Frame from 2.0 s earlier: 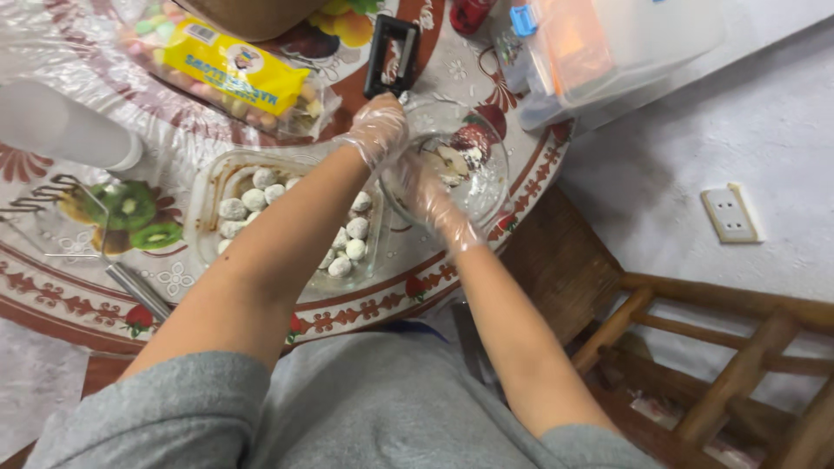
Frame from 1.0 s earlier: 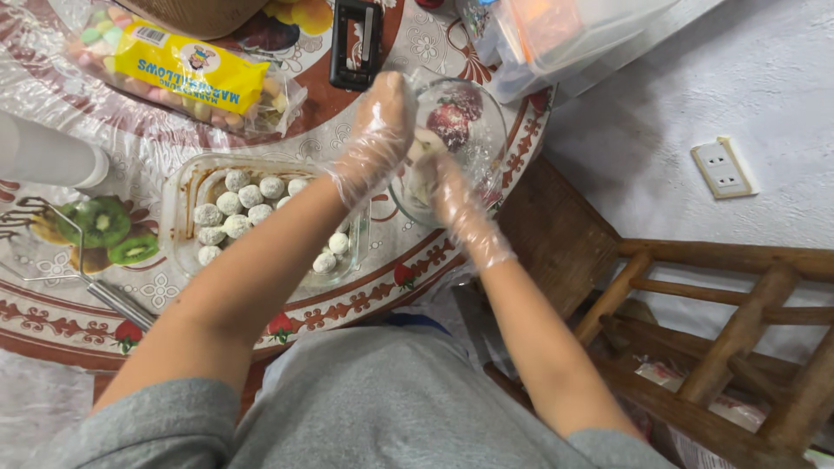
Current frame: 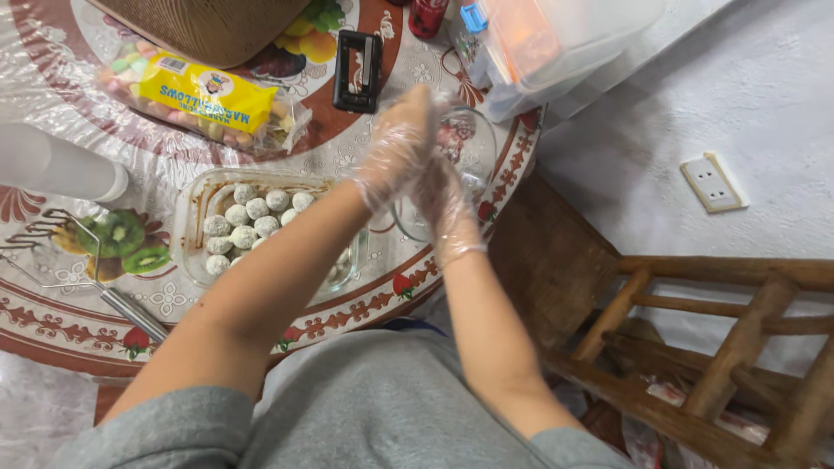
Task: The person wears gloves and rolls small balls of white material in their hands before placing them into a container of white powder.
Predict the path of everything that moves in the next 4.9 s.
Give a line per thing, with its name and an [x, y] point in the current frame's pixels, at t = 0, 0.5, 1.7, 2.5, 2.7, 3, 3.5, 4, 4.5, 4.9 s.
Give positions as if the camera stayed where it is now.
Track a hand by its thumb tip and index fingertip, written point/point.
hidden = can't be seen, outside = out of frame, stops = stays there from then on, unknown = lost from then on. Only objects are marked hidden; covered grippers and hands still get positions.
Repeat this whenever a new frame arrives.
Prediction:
round clear glass bowl: [443, 169] [413, 156] [425, 155] stops
left hand: [441, 104]/[424, 108] [353, 95]/[348, 108] [229, 205]/[247, 202] [246, 200]/[250, 194] [269, 190]/[297, 198] [273, 184]/[300, 193] [269, 196]/[288, 204] [260, 201]/[269, 200] [267, 204]/[286, 204] [339, 142]/[336, 134]
right hand: [433, 160]/[410, 145] [412, 139]/[399, 131] [311, 227]/[307, 216] [303, 222]/[307, 215] [290, 224]/[284, 210] [283, 228]/[278, 201] [238, 224]/[251, 203] [274, 227]/[273, 202] [293, 214]/[293, 194] [456, 156]/[463, 139]

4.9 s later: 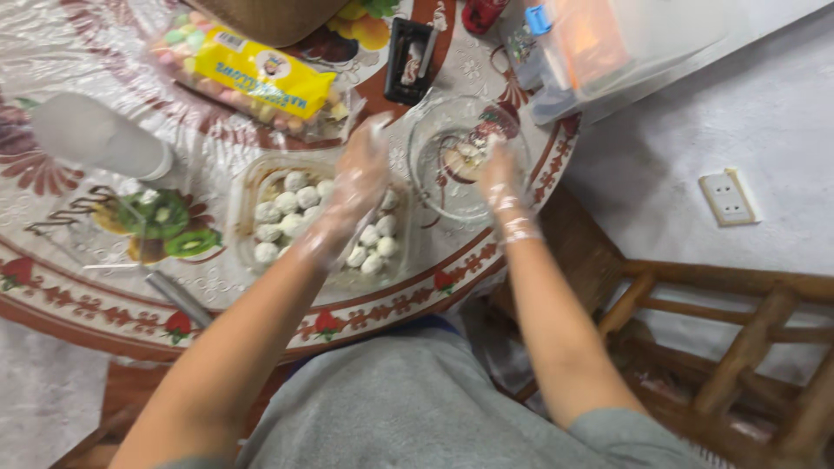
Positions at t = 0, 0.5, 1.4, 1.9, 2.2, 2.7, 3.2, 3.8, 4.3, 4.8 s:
round clear glass bowl: [467, 158] [466, 151] [458, 157] [456, 162] [458, 155] [450, 166] [489, 159] [477, 155] [498, 144] [508, 139]
left hand: [381, 140]/[376, 132] [412, 125]/[405, 124] [403, 117]/[395, 118] [401, 122]/[391, 121] [397, 120]/[387, 123] [398, 128]/[387, 129] [456, 111]/[446, 107] [450, 104]/[443, 112] [464, 105]/[465, 105] [476, 98]/[472, 96]
right hand: [487, 159]/[494, 143] [437, 136]/[432, 143] [431, 199]/[417, 200] [427, 183]/[409, 180] [450, 186]/[430, 179] [439, 191]/[428, 193] [472, 173]/[459, 162] [491, 127]/[472, 127] [444, 177]/[434, 164] [450, 187]/[446, 177]

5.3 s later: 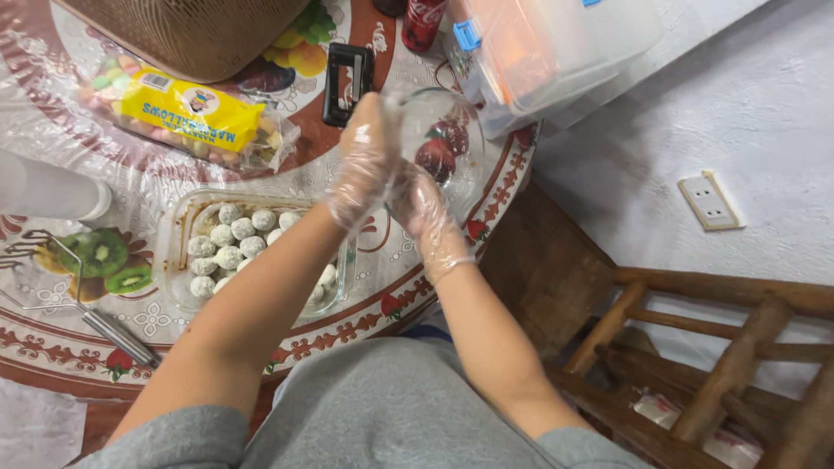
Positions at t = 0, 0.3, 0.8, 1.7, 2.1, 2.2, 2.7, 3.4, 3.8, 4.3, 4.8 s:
round clear glass bowl: [433, 156] [410, 151] [412, 155] [362, 117] [290, 127] [270, 119] [238, 136] [254, 137] [261, 121] [289, 123] [278, 129]
left hand: [395, 110]/[386, 120] [349, 114]/[335, 120] [349, 132]/[342, 139] [268, 92]/[251, 88] [165, 107]/[133, 105] [128, 110]/[95, 112] [93, 163]/[53, 155] [96, 166]/[66, 170] [108, 147]/[76, 143] [168, 130]/[151, 132] [146, 139]/[126, 144]
right hand: [401, 160]/[391, 157] [411, 170]/[400, 142] [405, 151]/[405, 134] [318, 132]/[287, 116] [210, 154]/[186, 128] [207, 168]/[183, 169] [190, 177]/[152, 173] [231, 201]/[221, 214] [242, 212]/[248, 213] [269, 230]/[259, 216] [302, 211]/[312, 229]

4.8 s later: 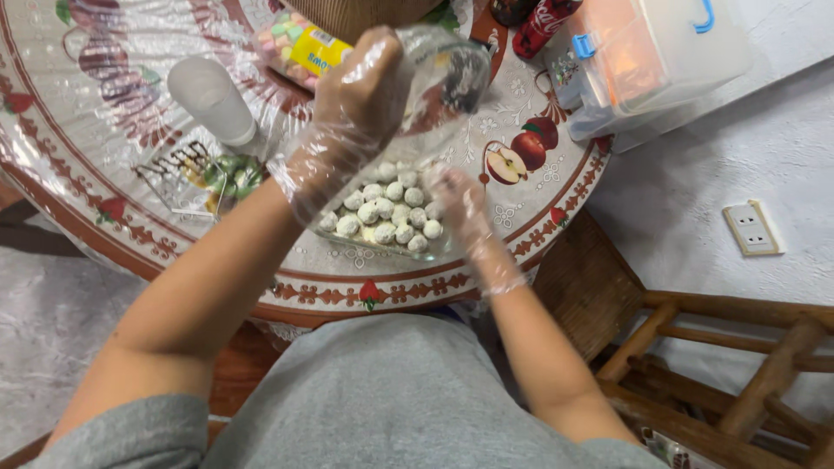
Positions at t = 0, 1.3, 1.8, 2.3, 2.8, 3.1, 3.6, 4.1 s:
round clear glass bowl: [424, 99] [500, 126] [491, 149] [513, 150] stops
left hand: [405, 60]/[395, 59] [478, 79]/[464, 73] [463, 111]/[446, 113] [370, 148]/[357, 145] [325, 202]/[321, 204] [329, 189]/[333, 190] [343, 164]/[343, 167] [338, 169]/[335, 170]
right hand: [431, 171]/[433, 189] [528, 131]/[528, 123] [516, 143]/[518, 137] [456, 172]/[448, 159] [393, 228]/[383, 211] [394, 181]/[396, 177] [396, 180]/[396, 180] [406, 195]/[407, 190]

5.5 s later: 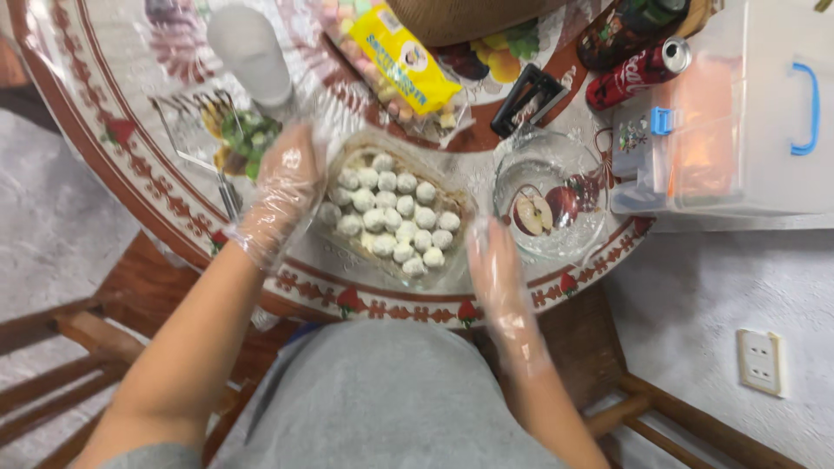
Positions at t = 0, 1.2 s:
rectangular glass dish of powdered balls: [391, 211] [368, 188]
left hand: [328, 142]/[318, 134] [282, 154]/[274, 155]
right hand: [467, 233]/[480, 219] [441, 215]/[445, 215]

